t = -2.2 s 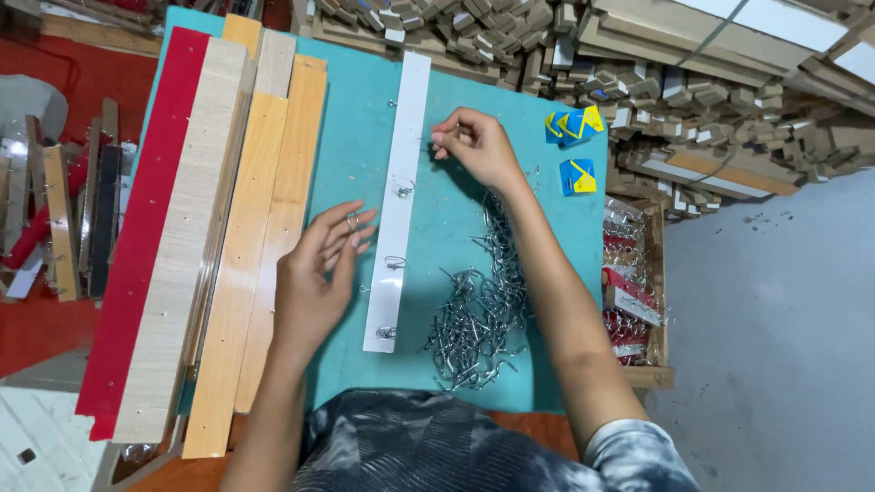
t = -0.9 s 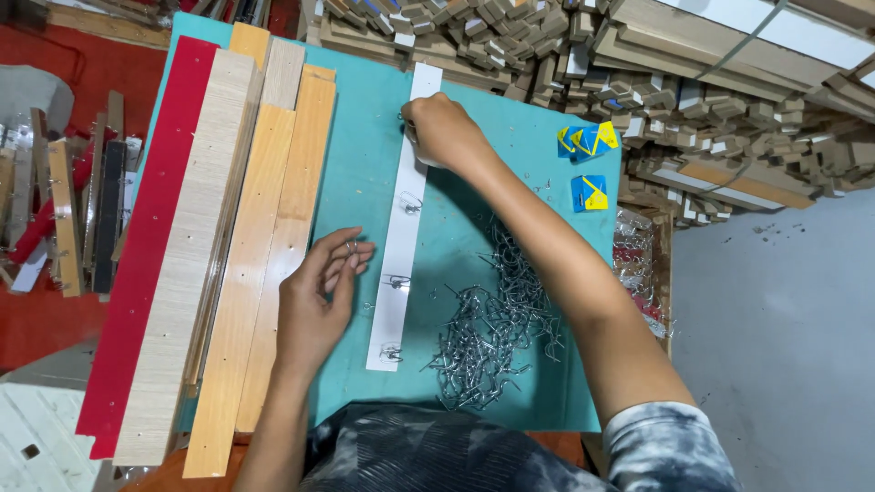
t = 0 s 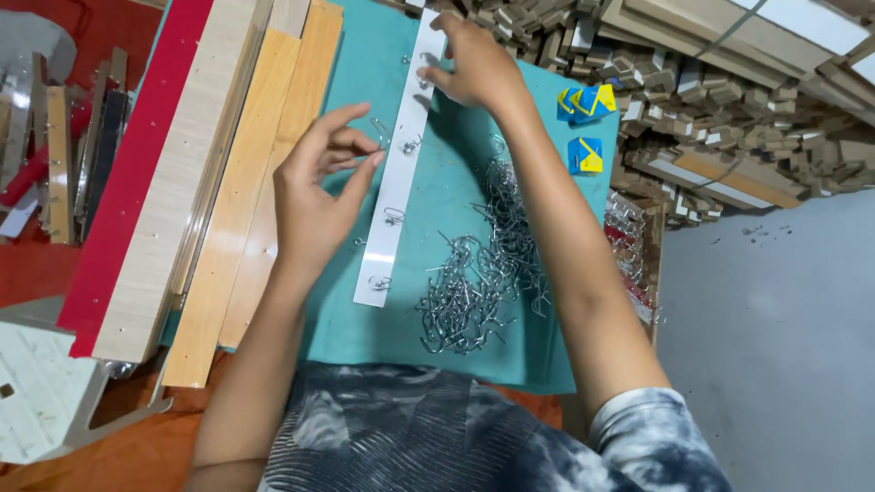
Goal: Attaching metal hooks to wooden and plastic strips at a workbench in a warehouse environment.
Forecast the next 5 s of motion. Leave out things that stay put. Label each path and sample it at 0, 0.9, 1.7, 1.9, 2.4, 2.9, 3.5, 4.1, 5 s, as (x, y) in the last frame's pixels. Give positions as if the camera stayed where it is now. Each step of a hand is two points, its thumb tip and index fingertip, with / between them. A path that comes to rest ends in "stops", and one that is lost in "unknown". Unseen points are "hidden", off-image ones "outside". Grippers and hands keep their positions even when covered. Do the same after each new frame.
white strip with metal hooks: (403, 157) (403, 158) (402, 158) (403, 160) (405, 164) (400, 158) (436, 157) (640, 361) (618, 324)
metal hook: (425, 75) (425, 75) (425, 75) (425, 75) (425, 75) (425, 75) (495, 79) (690, 371) hidden
metal hook: (381, 134) (445, 23) (439, 18) (436, 12) (437, 26) (438, 17) (605, 206) (769, 392) hidden
left hand: (378, 156)/(365, 110) (430, 65)/(438, 38) (425, 105)/(428, 35) (432, 105)/(413, 39) (412, 95)/(396, 66) (407, 243)/(369, 194) (387, 262)/(385, 198) (550, 368)/(561, 332) (619, 336)/(591, 307)
right hand: (421, 74)/(434, 29) (451, 16)/(472, 15) (442, 21)/(448, 18) (442, 23)/(442, 22) (446, 40)/(436, 32) (428, 127)/(420, 137) (452, 141)/(449, 148) (652, 360)/(649, 360) (627, 323)/(613, 331)

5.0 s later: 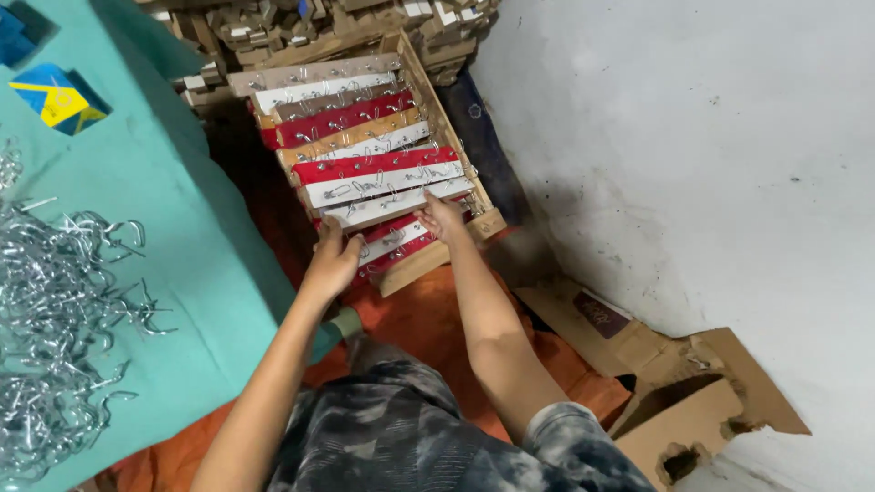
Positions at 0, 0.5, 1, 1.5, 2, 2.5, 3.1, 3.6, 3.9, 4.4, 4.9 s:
small metal screw eye: hidden hidden hidden hidden hidden hidden hidden hidden (13, 127) outside outside
left hand: (361, 234)/(333, 217) (362, 234)/(326, 206) (183, 297)/(198, 260) outside outside outside outside outside outside outside outside
right hand: (425, 187)/(429, 200) (434, 192)/(427, 213) (395, 192)/(388, 186) outside outside outside outside outside (19, 131)/(12, 121) outside outside

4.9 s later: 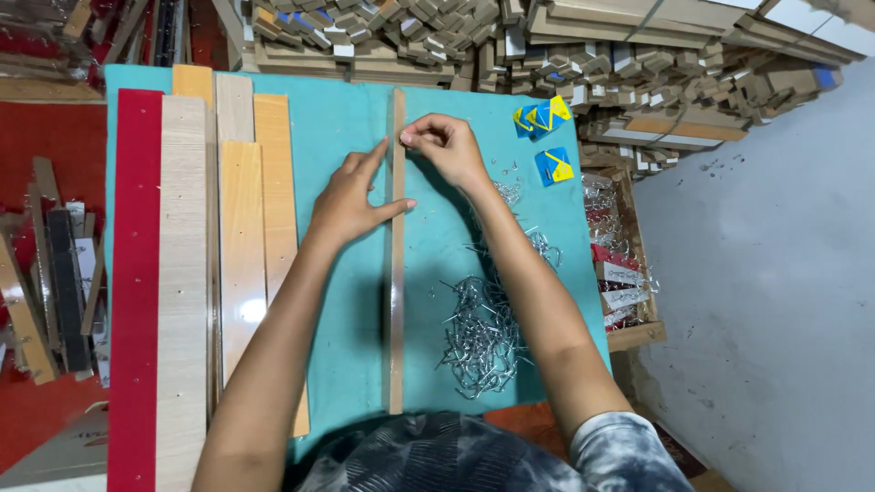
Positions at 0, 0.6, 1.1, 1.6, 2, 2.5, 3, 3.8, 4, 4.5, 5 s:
right hand: (408, 139)/(408, 132) (401, 141)/(405, 144) (394, 147)/(404, 144) (387, 144)/(390, 138) (391, 137)/(397, 142) (391, 144)/(394, 134) (392, 144)/(399, 145) (393, 140)/(396, 149) (388, 145)/(392, 133) (391, 141)/(402, 147) (395, 145)/(390, 137)

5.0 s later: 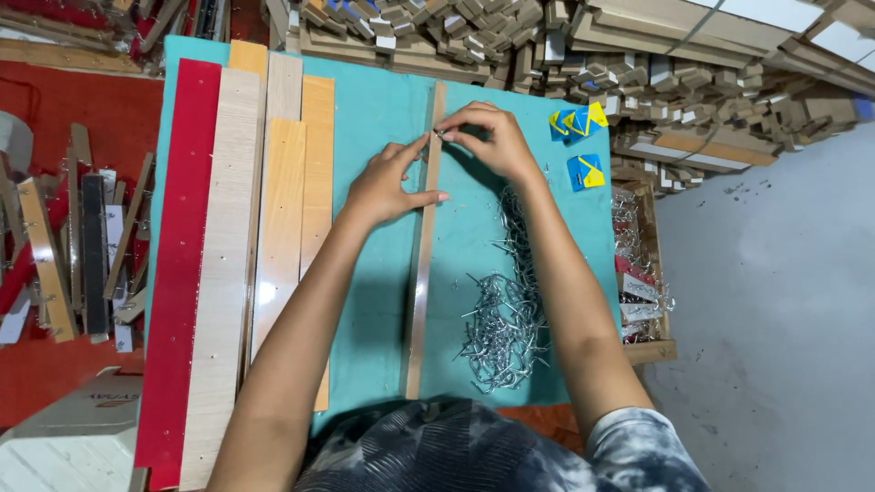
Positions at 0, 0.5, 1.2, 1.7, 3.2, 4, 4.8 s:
left hand: (443, 204)/(426, 137) (442, 202)/(425, 138) (444, 207)/(427, 140) (447, 200)/(428, 135) (450, 193)/(428, 129) (447, 194)/(428, 130) (447, 194)/(427, 156)
right hand: (440, 135)/(437, 126) (433, 137)/(445, 143) (437, 137)/(445, 141) (435, 139)/(447, 137) (443, 140)/(444, 128) (446, 135)/(450, 120) (445, 127)/(445, 144)

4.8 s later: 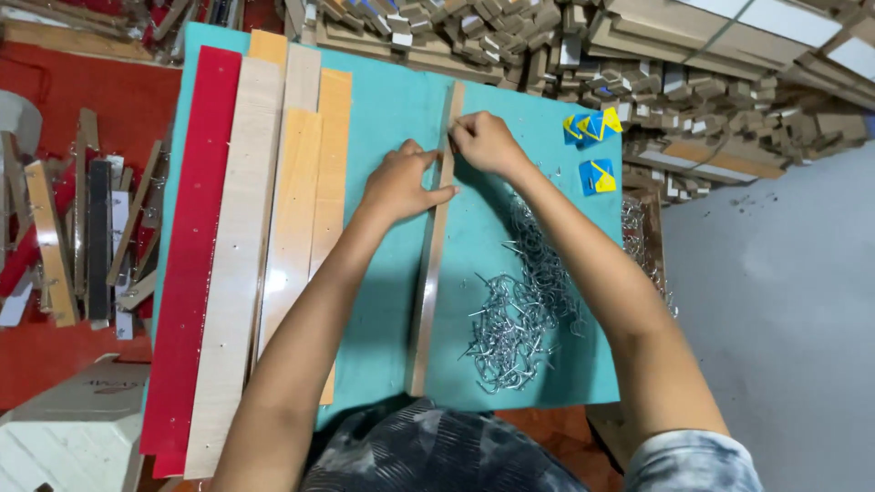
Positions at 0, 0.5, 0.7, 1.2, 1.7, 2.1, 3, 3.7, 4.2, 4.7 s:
orange-faced wooden strip: (436, 239) (421, 206) (429, 205) (432, 214) (430, 212) (432, 214) (430, 208) (429, 204) (432, 197) (431, 192)
small metal screw eye: (450, 133) (432, 103) (442, 106) (440, 103) hidden hidden hidden (439, 105) stops
small metal screw eye: hidden (453, 142) (451, 142) (472, 180) (428, 284) stops
left hand: (455, 197)/(435, 158) (434, 153)/(417, 150) (443, 164)/(425, 140) (423, 218)/(415, 188) (434, 338)/(423, 277) (439, 334)/(420, 277) (437, 335)/(421, 279) stops
right hand: (455, 129)/(454, 147) (455, 143)/(456, 133) (452, 143)/(456, 138) (473, 180)/(470, 180) (429, 285)/(430, 276) (429, 286)/(429, 280) (433, 289)/(438, 289) (426, 307)/(435, 273) (426, 289)/(437, 292) (421, 308)/(436, 282)

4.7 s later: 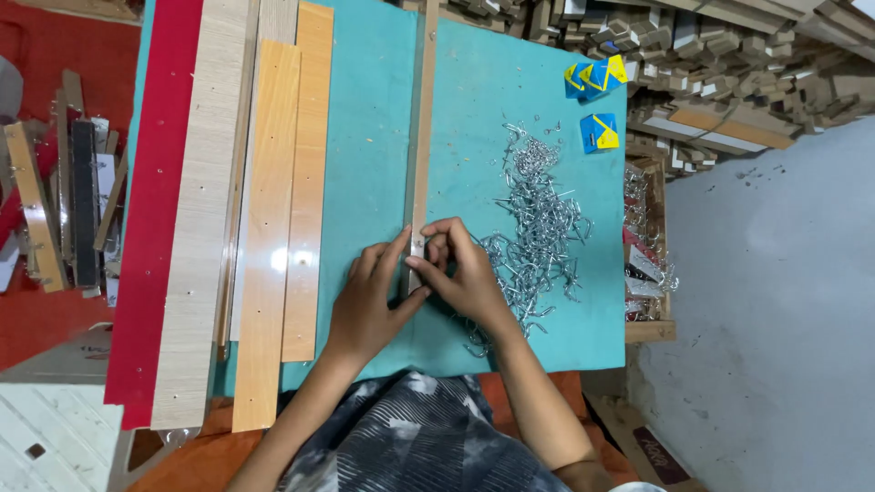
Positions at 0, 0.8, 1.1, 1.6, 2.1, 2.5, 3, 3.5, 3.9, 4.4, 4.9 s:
right hand: (409, 263)/(426, 236) (403, 259)/(425, 249) (414, 248)/(413, 245) (411, 257)/(418, 237) (410, 243)/(424, 257) (413, 247)/(424, 251) (416, 253)/(422, 248) (413, 243)/(428, 253) (418, 251)/(426, 246) (418, 256)/(425, 243) (410, 242)/(426, 253)

